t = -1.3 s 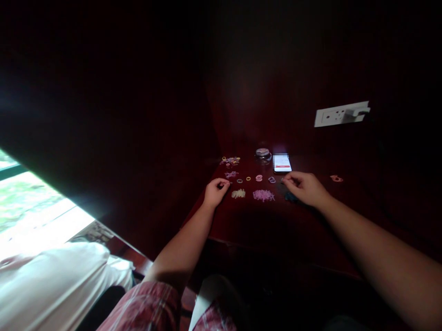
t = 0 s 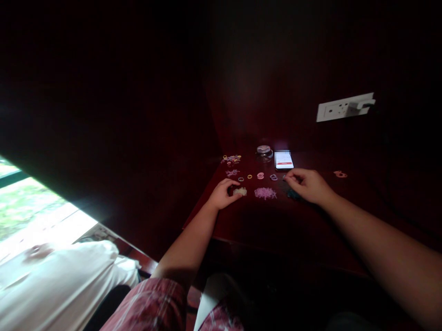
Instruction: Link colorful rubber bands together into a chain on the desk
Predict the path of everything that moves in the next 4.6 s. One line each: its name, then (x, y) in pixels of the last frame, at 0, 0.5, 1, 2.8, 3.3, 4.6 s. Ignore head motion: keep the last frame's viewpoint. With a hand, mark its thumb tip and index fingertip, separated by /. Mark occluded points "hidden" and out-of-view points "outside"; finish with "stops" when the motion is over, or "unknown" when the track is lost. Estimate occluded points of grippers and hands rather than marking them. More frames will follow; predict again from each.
small pink rubber band: hidden hidden hidden hidden (230, 174) (272, 186)
left hand: (241, 195)/(241, 185) (252, 198)/(252, 188) (252, 196)/(250, 191) (226, 173)/(226, 174) (228, 176)/(227, 175) (268, 185)/(270, 185)

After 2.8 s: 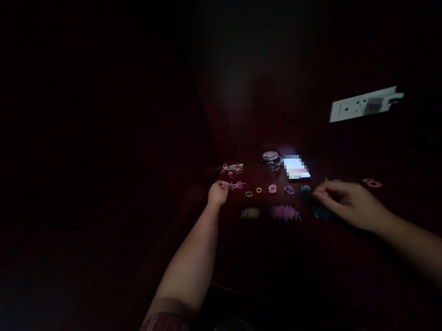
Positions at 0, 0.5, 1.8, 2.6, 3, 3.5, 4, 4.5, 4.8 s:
small pink rubber band: hidden (233, 187) (296, 206) (296, 206) (296, 207) (295, 207) (295, 212) (295, 207) (295, 208)
left hand: (228, 186)/(228, 186) (231, 189)/(230, 187) (293, 206)/(294, 205) (292, 208)/(291, 207) (290, 212)/(293, 208) (293, 216)/(294, 210) (294, 217)/(295, 213) (292, 211)/(292, 211) (292, 211)/(293, 211)

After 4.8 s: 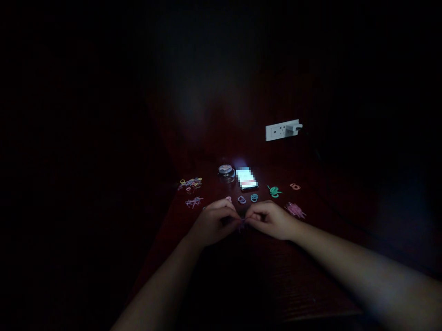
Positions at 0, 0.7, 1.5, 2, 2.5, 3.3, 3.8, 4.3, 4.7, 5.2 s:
small pink rubber band: (243, 219) (244, 221) (244, 218) (245, 218) (245, 217) (243, 218) (271, 185) (290, 200) (292, 203) hidden
left hand: (241, 222)/(242, 222) (242, 223)/(242, 223) (240, 222)/(239, 222) (240, 222)/(240, 222) (239, 221)/(238, 222) (239, 221)/(239, 220) (217, 211)/(216, 212) (197, 204)/(196, 204) stops
right hand: (247, 221)/(249, 225) (246, 223)/(249, 227) (249, 218)/(252, 221) (250, 217)/(254, 221) (251, 217)/(256, 220) (249, 218)/(251, 221) (281, 189)/(281, 188) (299, 207)/(299, 204) (299, 206)/(300, 205) (279, 214)/(278, 199)

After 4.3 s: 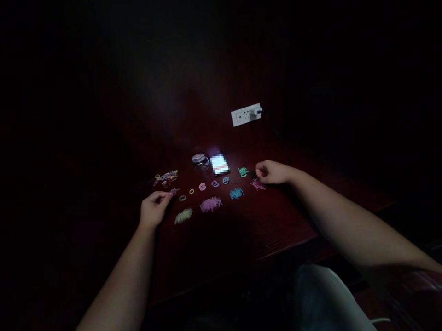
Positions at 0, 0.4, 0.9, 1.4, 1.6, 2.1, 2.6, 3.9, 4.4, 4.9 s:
left hand: (172, 194)/(172, 195) (170, 194)/(170, 194) (170, 193)/(170, 194) (165, 194)/(165, 196) (166, 199)/(168, 198) (169, 197)/(170, 199) (166, 196)/(167, 196) (170, 194)/(170, 192) (175, 187)/(176, 188) (174, 187)/(175, 187)
right hand: (262, 181)/(262, 178) (261, 180)/(262, 179) (247, 190)/(247, 177) (251, 180)/(251, 179) (252, 174)/(253, 174) (248, 168)/(254, 171) (247, 168)/(253, 170) stops

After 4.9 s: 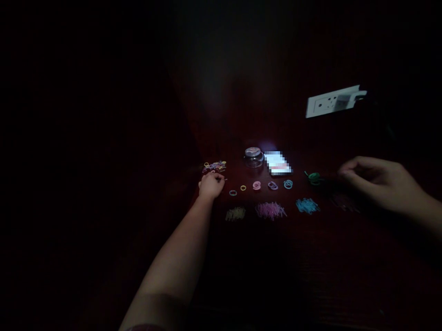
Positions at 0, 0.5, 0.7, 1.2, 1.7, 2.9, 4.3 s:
small pink rubber band: hidden hidden (215, 170) (323, 176) (324, 193) (322, 189) (319, 191)
left hand: (222, 179)/(223, 178) (220, 175)/(222, 177) (217, 173)/(219, 173) (313, 179)/(300, 177) (323, 193)/(312, 192) (316, 195)/(314, 190) (317, 197)/(314, 191)
right hand: (341, 174)/(342, 176) (337, 174)/(338, 177) (334, 173)/(335, 177) (333, 174)/(326, 190) (328, 183)/(330, 200) (326, 186)/(325, 192) (322, 194)/(317, 192)

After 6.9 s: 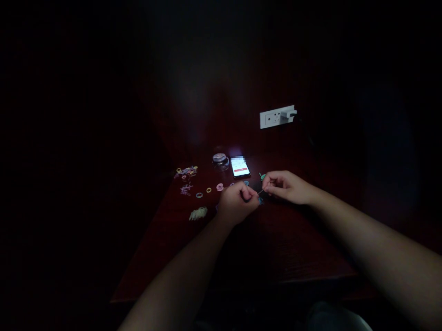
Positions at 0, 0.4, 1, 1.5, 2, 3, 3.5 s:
small pink rubber band: (261, 191) (260, 194) (274, 188) (279, 193) (278, 190) (274, 193) hidden
right hand: (262, 189)/(266, 190) (262, 194)/(260, 192) (277, 190)/(276, 189) (284, 191)/(279, 192) (282, 190)/(279, 189) (272, 190)/(275, 189) (269, 193)/(274, 193)

